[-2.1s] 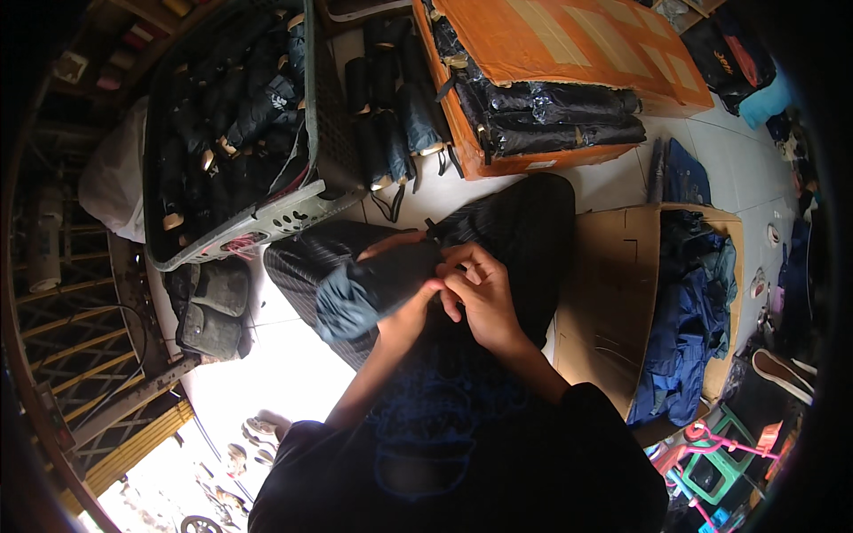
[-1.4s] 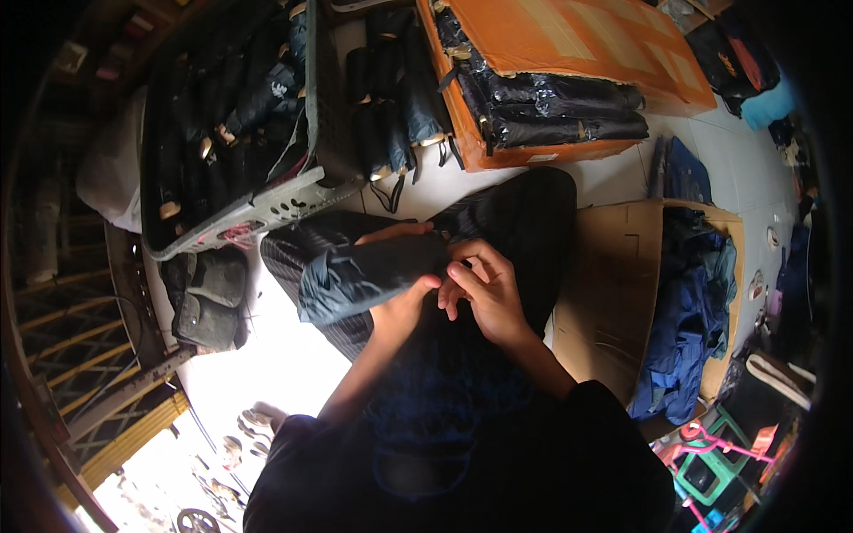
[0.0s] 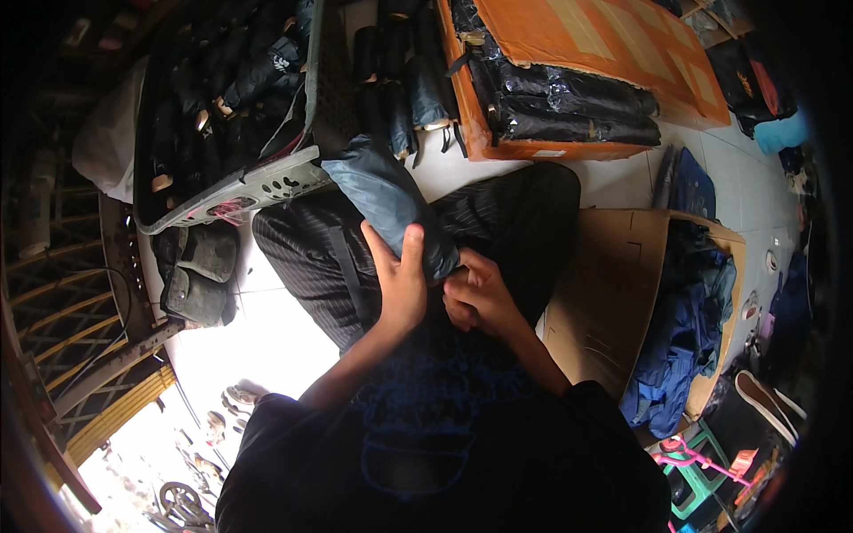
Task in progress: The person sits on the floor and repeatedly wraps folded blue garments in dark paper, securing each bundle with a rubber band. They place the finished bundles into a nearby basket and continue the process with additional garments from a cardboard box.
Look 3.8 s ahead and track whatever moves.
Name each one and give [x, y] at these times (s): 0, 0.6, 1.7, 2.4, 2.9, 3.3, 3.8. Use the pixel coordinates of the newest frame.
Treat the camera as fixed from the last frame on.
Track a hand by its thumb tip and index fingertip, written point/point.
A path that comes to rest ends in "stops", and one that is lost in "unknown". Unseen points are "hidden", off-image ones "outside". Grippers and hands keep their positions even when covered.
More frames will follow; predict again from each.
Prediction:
folded blue umbrella in sleeve: [393, 207] [385, 208] [407, 230] [413, 235] [420, 239] [426, 240] [418, 219]
left hand: [403, 223]/[388, 204] [405, 218]/[376, 209] [410, 219]/[411, 232] [418, 217]/[410, 235] [425, 223]/[416, 236] [431, 220]/[422, 233] [421, 205]/[410, 206]
right hand: [442, 285]/[433, 265] [445, 272]/[451, 254] [457, 265]/[448, 255] [454, 264]/[447, 255] [456, 263]/[449, 255] [458, 263]/[455, 256] [447, 273]/[454, 235]

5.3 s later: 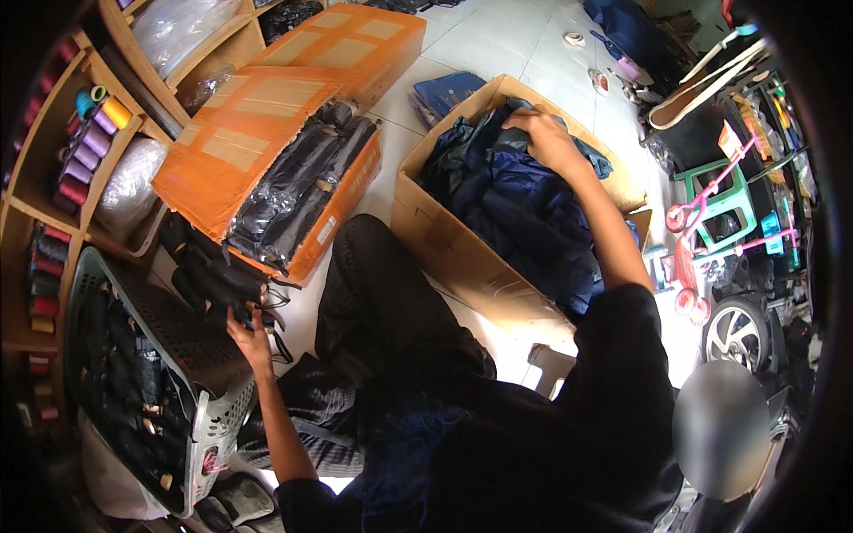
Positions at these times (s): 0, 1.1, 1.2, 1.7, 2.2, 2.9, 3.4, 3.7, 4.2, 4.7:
blue fabric umbrella sleeve: [513, 136] [245, 355] [226, 369] [251, 415] [248, 395] [280, 398] [243, 405] [280, 360] [312, 369] [304, 352]
folded blue umbrella with white logo: [149, 386] [149, 386] [149, 386] [149, 386] [149, 386] [149, 386] [149, 386] [144, 371] [128, 370] [220, 392]
left hand: [255, 312]/[229, 308] [230, 367]/[225, 368] [221, 377]/[221, 382] [224, 419]/[222, 414] [248, 406]/[240, 409] [254, 399]/[247, 403] [197, 421]/[192, 425] [154, 367]/[132, 361] [137, 372]/[118, 364] [172, 397]/[189, 342]
right hand: [523, 142]/[508, 131] [236, 341]/[245, 327] [222, 364]/[221, 341] [228, 385]/[219, 377] [248, 385]/[245, 375] [257, 379]/[262, 367] [284, 408]/[277, 399] [302, 367]/[305, 362] [342, 370]/[330, 357] [263, 342]/[251, 334]

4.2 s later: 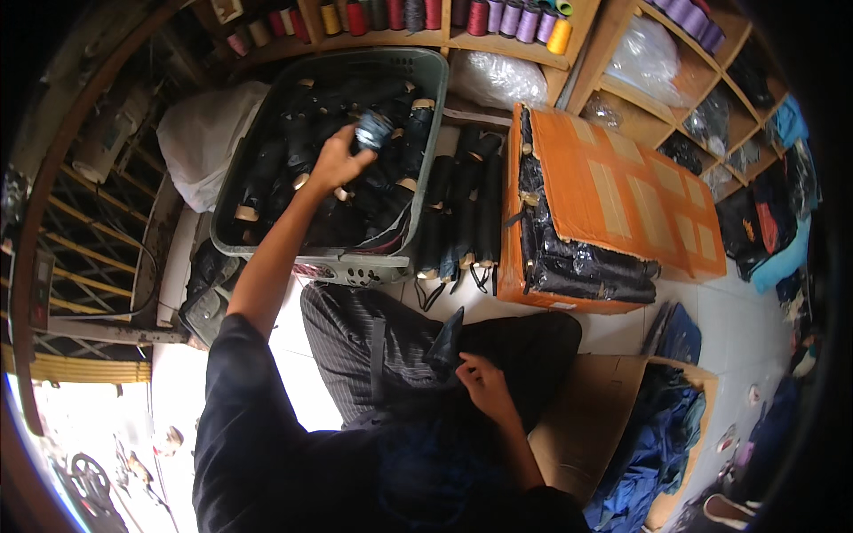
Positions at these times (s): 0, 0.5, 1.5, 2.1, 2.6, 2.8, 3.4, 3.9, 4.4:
blue fabric umbrella sleeve: [446, 342] [454, 327] [466, 302] [469, 329] [468, 342] [471, 348] [463, 351] [456, 340] [469, 345]
folded blue umbrella with white logo: [363, 144] [444, 290] [492, 389] [488, 395] [493, 402] [494, 416] [493, 413] [492, 407] [492, 400]
left hand: [368, 156]/[363, 129] [427, 242]/[476, 241] [446, 333]/[455, 319] [468, 359]/[479, 348] [470, 364]/[476, 354] [471, 361]/[478, 350] [478, 379]/[490, 368] [475, 385]/[490, 375] [471, 371]/[471, 361]
right hand: [459, 372]/[463, 356] [507, 319]/[493, 296] [503, 376]/[498, 367] [488, 393]/[491, 369] [488, 410]/[492, 381] [488, 425]/[488, 394] [484, 420]/[487, 394] [482, 414]/[488, 388] [485, 402]/[496, 376]

